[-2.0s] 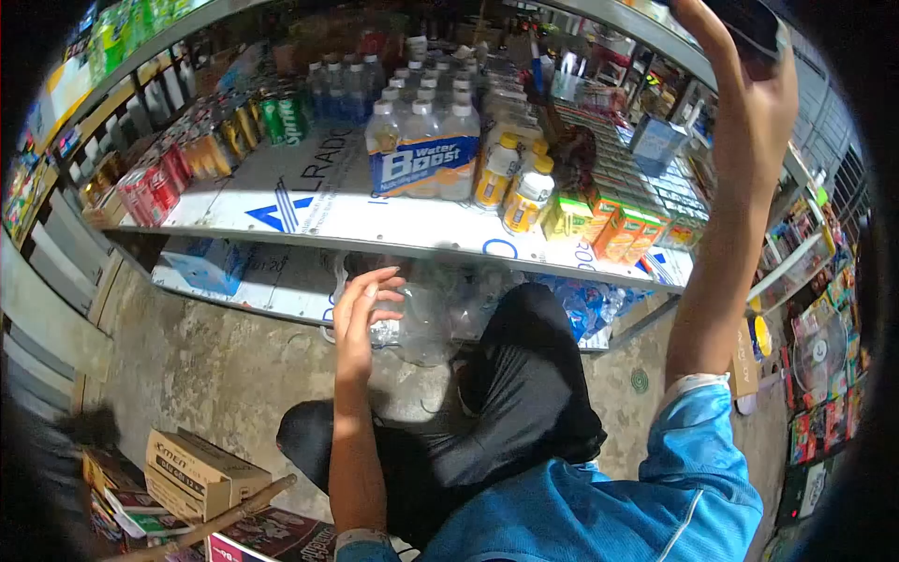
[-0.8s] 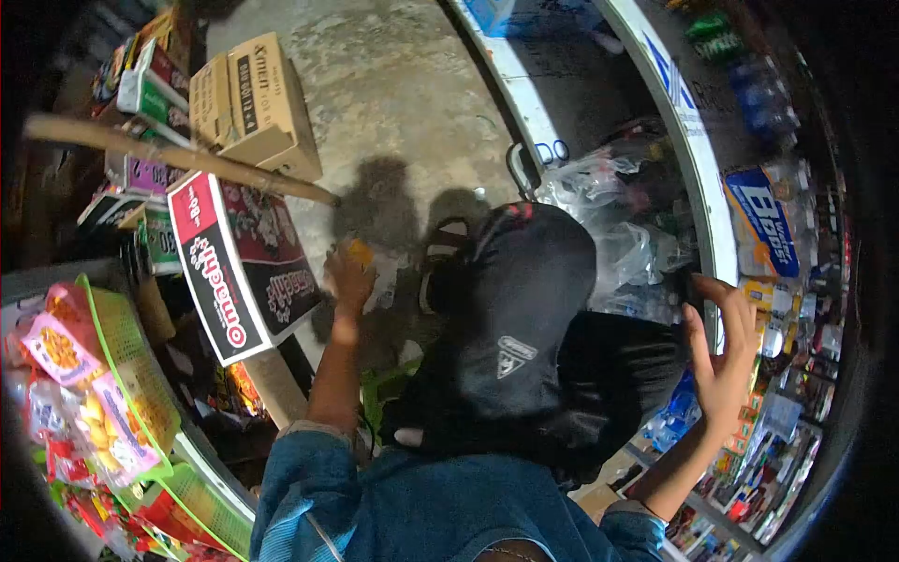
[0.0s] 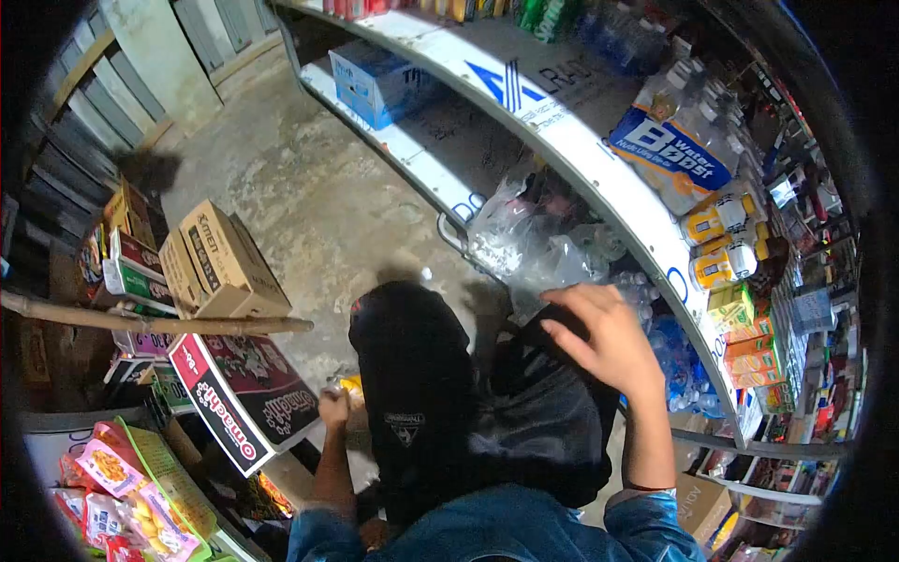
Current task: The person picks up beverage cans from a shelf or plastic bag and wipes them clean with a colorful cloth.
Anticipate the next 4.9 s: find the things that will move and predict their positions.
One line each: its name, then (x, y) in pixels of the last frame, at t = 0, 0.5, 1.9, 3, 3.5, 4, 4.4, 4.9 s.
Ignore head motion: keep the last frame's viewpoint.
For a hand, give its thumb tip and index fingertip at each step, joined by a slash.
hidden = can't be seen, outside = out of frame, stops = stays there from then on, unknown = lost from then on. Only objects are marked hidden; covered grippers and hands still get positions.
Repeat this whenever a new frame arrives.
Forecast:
yellow and white plastic wrapper: (348, 391) (365, 414) hidden hidden hidden hidden hidden hidden
colorful knitted cloth: (774, 257) (774, 257) (774, 257) (774, 257) (776, 276) (658, 43) (533, 50) (505, 42)
left hand: (345, 390)/(333, 390) (365, 413)/(357, 390) (327, 360)/(315, 356) (326, 77)/(334, 80) (511, 43)/(528, 50) (454, 38)/(467, 43) (444, 43)/(452, 48) (443, 35)/(454, 41)
right hand: (553, 327)/(557, 299) (555, 346)/(554, 316) (466, 239)/(463, 223) (548, 168)/(551, 154) (772, 257)/(781, 278) (709, 50)/(709, 24) (531, 43)/(549, 36) (491, 25)/(512, 19)

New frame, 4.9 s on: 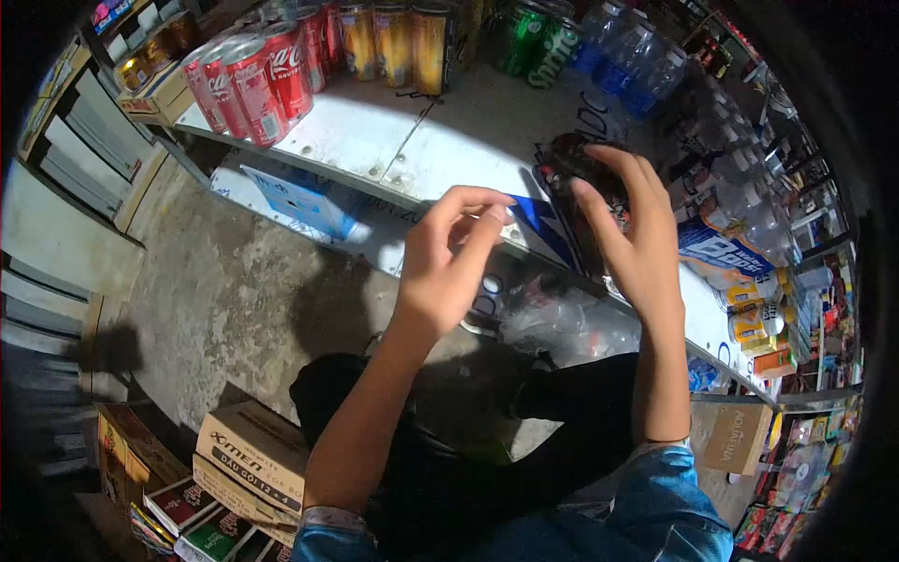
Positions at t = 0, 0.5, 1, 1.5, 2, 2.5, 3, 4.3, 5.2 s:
colorful knitted cloth: (587, 197) (580, 194) (580, 194) (580, 194) (580, 194) (580, 194) (692, 236) (692, 338) (673, 335)
green Sprite can: (521, 39) (521, 39) (518, 43) (500, 55) (451, 128) (448, 132) (417, 180) (551, 283) (551, 276)
green Sprite can: (552, 53) (552, 53) (543, 63) (531, 81) (496, 156) (519, 150) stops
left hand: (497, 210)/(505, 204) (488, 193)/(499, 188) (480, 201)/(491, 193) (459, 192)/(468, 188) (479, 207)/(413, 143) (470, 178)/(415, 127) (413, 201)/(421, 168) (572, 336)/(553, 253) (574, 330)/(547, 240)
right hand: (583, 188)/(599, 155) (519, 25)/outside (503, 31)/outside (483, 57)/(514, 2) (428, 129)/(476, 59) (598, 168)/(629, 141) (721, 212)/(703, 190) (680, 301)/(682, 277) (664, 299)/(663, 262)

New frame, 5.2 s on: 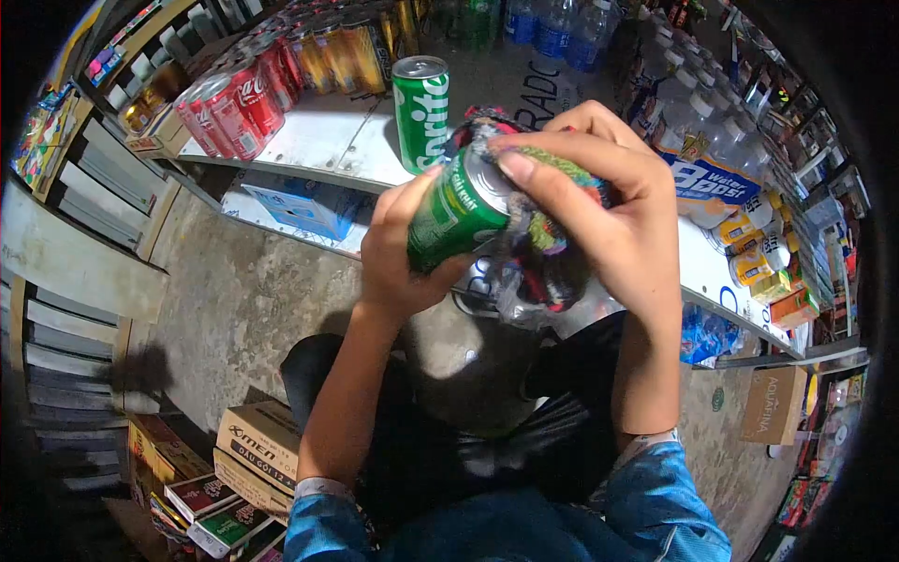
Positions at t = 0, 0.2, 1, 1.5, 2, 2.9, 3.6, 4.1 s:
colorful knitted cloth: (541, 218) (531, 242) (537, 227) (434, 158) (390, 142) (358, 239) (441, 192) (399, 212)
green Sprite can: (458, 211) (444, 199) (470, 201) (398, 152) (374, 197) (399, 253) (459, 264) (369, 217)
left hand: (483, 256)/(423, 170) (470, 254)/(398, 170) (470, 266)/(421, 176) (389, 181)/(403, 176) (396, 194)/(347, 166) (373, 232)/(359, 131) (464, 249)/(427, 169) (354, 208)/(319, 171)
right hand: (523, 184)/(505, 147) (539, 216)/(514, 178) (541, 169)/(526, 139) (409, 290)/(405, 209) (410, 274)/(416, 180) (396, 240)/(415, 122) (502, 163)/(484, 106) (402, 227)/(416, 170)

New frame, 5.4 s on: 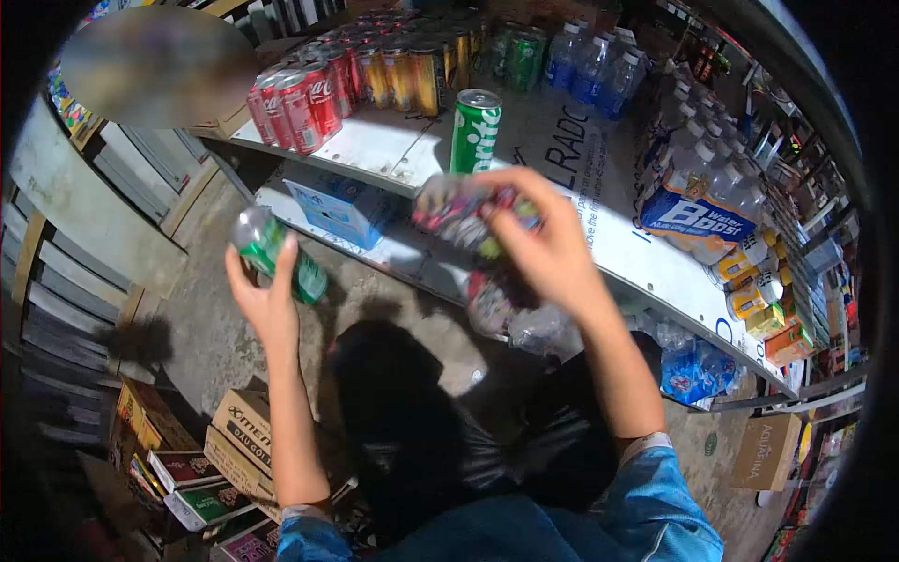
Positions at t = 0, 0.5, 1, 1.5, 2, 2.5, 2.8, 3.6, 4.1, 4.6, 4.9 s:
colorful knitted cloth: (480, 239) (537, 191) (537, 190) (528, 197) (565, 189) (515, 170) (433, 185) (449, 157) (475, 197) (469, 187) (478, 158)
green Sprite can: (278, 256) (328, 375) (336, 390) (339, 386) hidden hidden hidden hidden hidden hidden hidden
green Sprite can: (475, 135) (475, 135) (475, 135) (475, 135) (475, 135) (465, 182) (434, 215) (426, 192) (457, 205) (448, 202) (460, 204)
left hand: (289, 240)/(256, 228) (338, 375)/(314, 369) (344, 392)/(322, 383) (343, 390)/(326, 379) (457, 189)/(402, 155) (491, 204)/(453, 153) (457, 217)/(428, 173) (443, 207)/(407, 155) (474, 221)/(445, 171) (463, 223)/(434, 166) (475, 226)/(452, 173)
right hand: (493, 215)/(482, 184) (543, 153)/(543, 133) (544, 147)/(545, 128) (534, 148)/(534, 128) (604, 111)/(592, 98) (481, 163)/(468, 130) (432, 213)/(410, 195) (448, 195)/(433, 180) (455, 190)/(442, 170) (458, 199)/(445, 182) (472, 135)/(471, 120)

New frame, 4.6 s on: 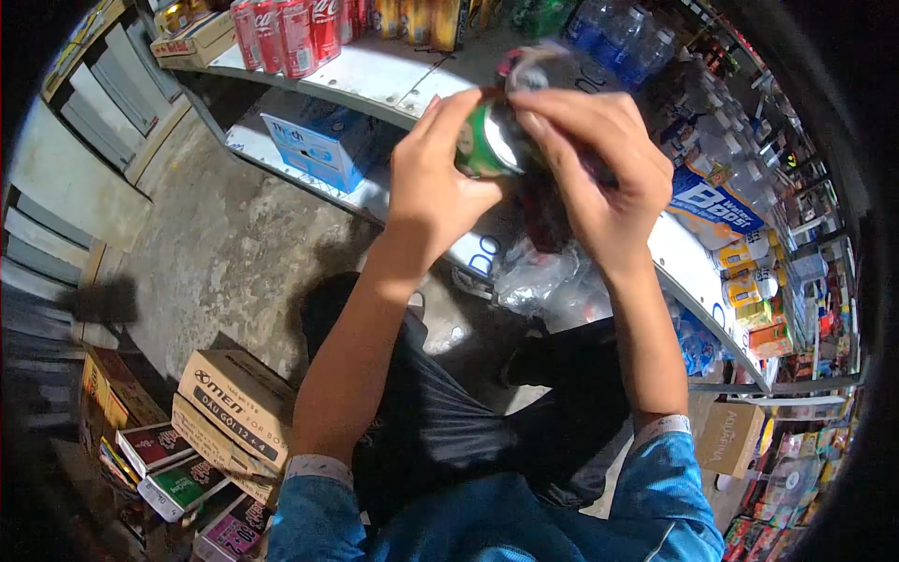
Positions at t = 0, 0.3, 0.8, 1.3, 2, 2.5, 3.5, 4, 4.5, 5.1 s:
colorful knitted cloth: (551, 119) (543, 92) (500, 98) (489, 110) (526, 159) (513, 147) (456, 271) (365, 184) (282, 281) (308, 303)
green Sprite can: (490, 138) (509, 142) (445, 107) (446, 142) (491, 143) (474, 117) (432, 107) (265, 180) (253, 319) (296, 358)
left hand: (502, 165)/(482, 93) (521, 170)/(506, 104) (490, 122)/(415, 69) (420, 94)/(436, 72) (468, 101)/(495, 92) (486, 98)/(485, 75) (491, 135)/(401, 70) (290, 178)/(240, 147) (269, 324)/(242, 313) (307, 356)/(284, 353)
right hand: (530, 132)/(525, 108) (544, 65)/(541, 49) (507, 123)/(507, 56) (485, 144)/(502, 59) (507, 206)/(527, 124) (516, 164)/(529, 104) (464, 124)/(414, 130) (342, 173)/(332, 141) (285, 271)/(274, 256) (314, 304)/(302, 288)

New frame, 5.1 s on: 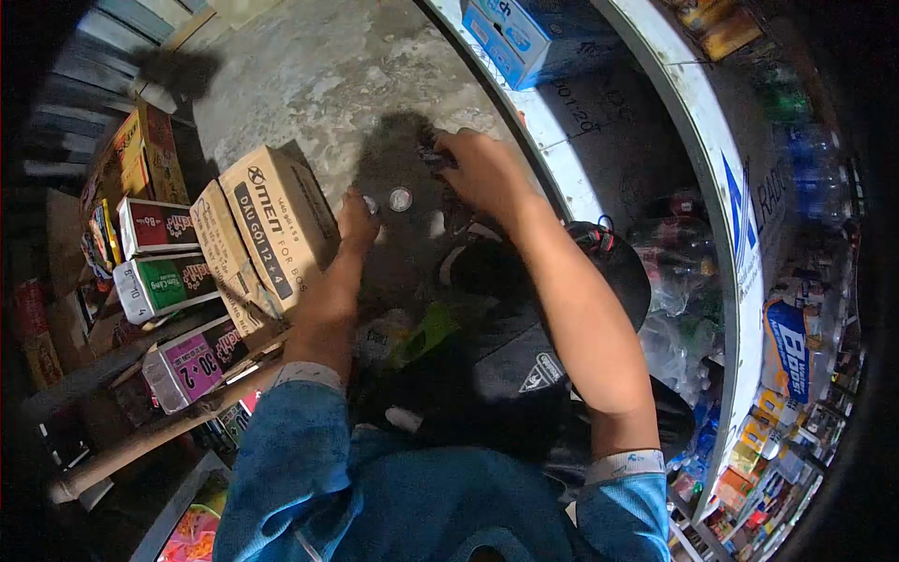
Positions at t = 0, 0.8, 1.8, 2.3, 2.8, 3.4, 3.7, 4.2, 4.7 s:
colorful knitted cloth: (442, 166) (457, 161) (809, 276) (805, 261) (794, 270) (797, 281) (833, 276) (811, 222) (811, 213)
green Sprite can: (368, 208) (368, 214) hidden hidden hidden hidden hidden (445, 213) (445, 213)
Sprite cans in clear plastic wrap: (780, 96) (780, 96) (780, 96) (779, 87) (815, 146) (822, 236) (802, 201) (795, 182) (789, 178)
left hand: (381, 212)/(358, 197) (377, 226)/(367, 203) (827, 175)/(821, 176) (771, 102)/(770, 78) (799, 140)/(798, 132) (801, 215)/(785, 199) (788, 158)/(781, 133) (779, 148)/(773, 146) (763, 195)/(766, 152)
right hand: (450, 171)/(445, 147) (467, 171)/(458, 153) (810, 264)/(830, 269) (809, 255)/(815, 252) (810, 258)/(810, 249) (813, 269)/(813, 264) (837, 270)/(852, 270) (839, 200)/(837, 188) (831, 188)/(838, 183)

